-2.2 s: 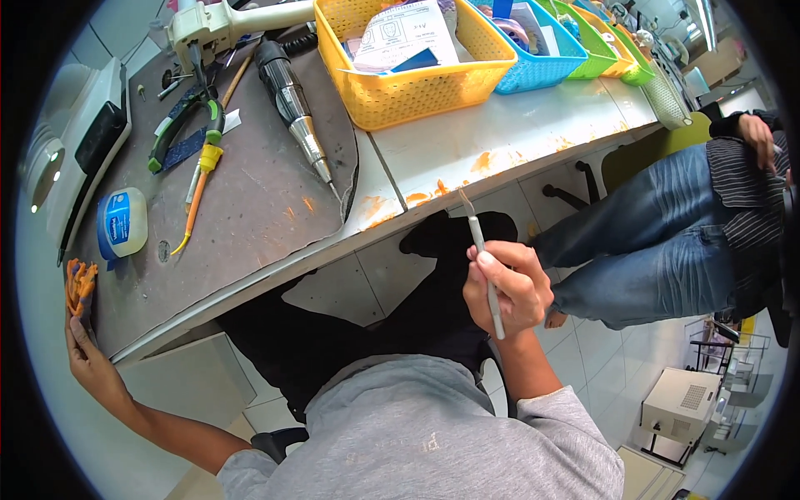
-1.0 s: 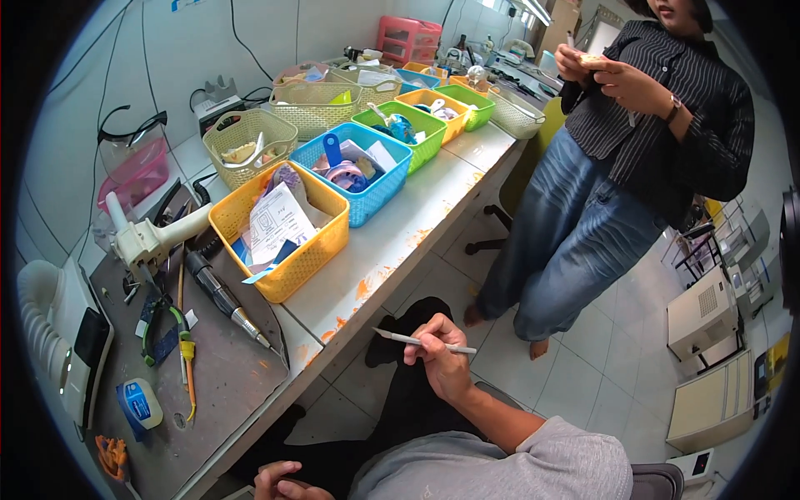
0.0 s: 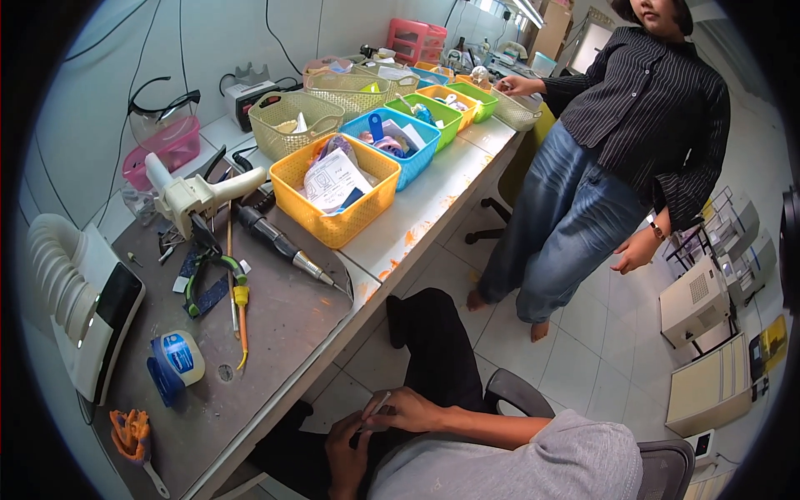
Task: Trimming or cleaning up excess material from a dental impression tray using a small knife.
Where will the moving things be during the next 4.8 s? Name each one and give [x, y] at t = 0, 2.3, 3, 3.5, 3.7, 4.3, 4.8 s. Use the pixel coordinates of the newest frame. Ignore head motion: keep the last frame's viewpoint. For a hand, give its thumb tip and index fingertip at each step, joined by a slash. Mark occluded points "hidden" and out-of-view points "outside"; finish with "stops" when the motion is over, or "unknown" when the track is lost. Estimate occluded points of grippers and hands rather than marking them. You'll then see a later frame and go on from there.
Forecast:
small silver craft knife: [374, 411] [387, 423] [402, 397] [405, 404] [413, 397] [497, 283] [510, 295]
right hand: [372, 421]/[367, 417] [385, 425]/[383, 420] [398, 402]/[396, 398] [407, 394]/[401, 396] [413, 389]/[408, 392] [513, 274]/[500, 277] [526, 285]/[510, 288]

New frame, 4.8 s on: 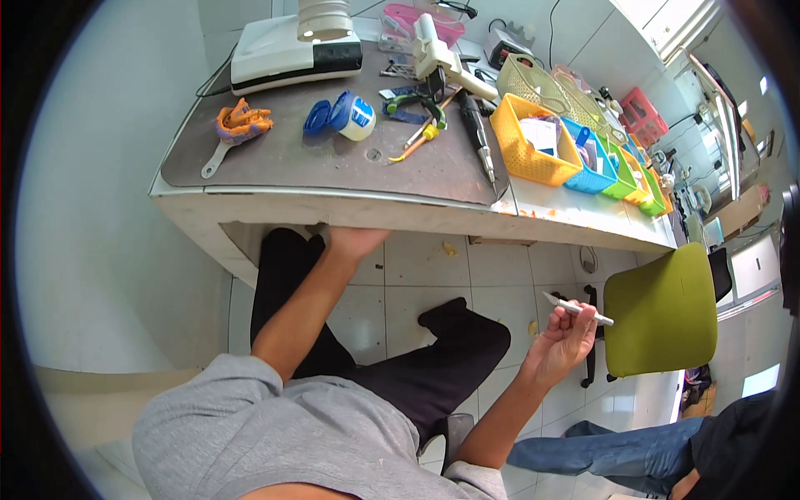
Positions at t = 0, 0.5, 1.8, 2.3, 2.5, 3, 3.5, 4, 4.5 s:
small silver craft knife: [579, 310] [555, 295] [552, 307] [569, 308] [567, 308] [566, 312] [610, 324] [477, 165] [453, 145]
left hand: [340, 179]/[373, 170] [321, 246]/[373, 221] [504, 295]/[499, 293] [495, 278]/[491, 288] [501, 270]/[500, 292] [531, 310]/[521, 316] [408, 285]/[408, 291] [313, 209]/[325, 205] [290, 183]/[311, 171]
right hand: [595, 312]/[583, 307] [572, 296]/[561, 294] [557, 299]/[553, 298] [583, 312]/[579, 298] [580, 311]/[584, 290] [572, 311]/[581, 292] [620, 327]/[625, 307] [478, 164]/[484, 133] [478, 189]/[484, 164]

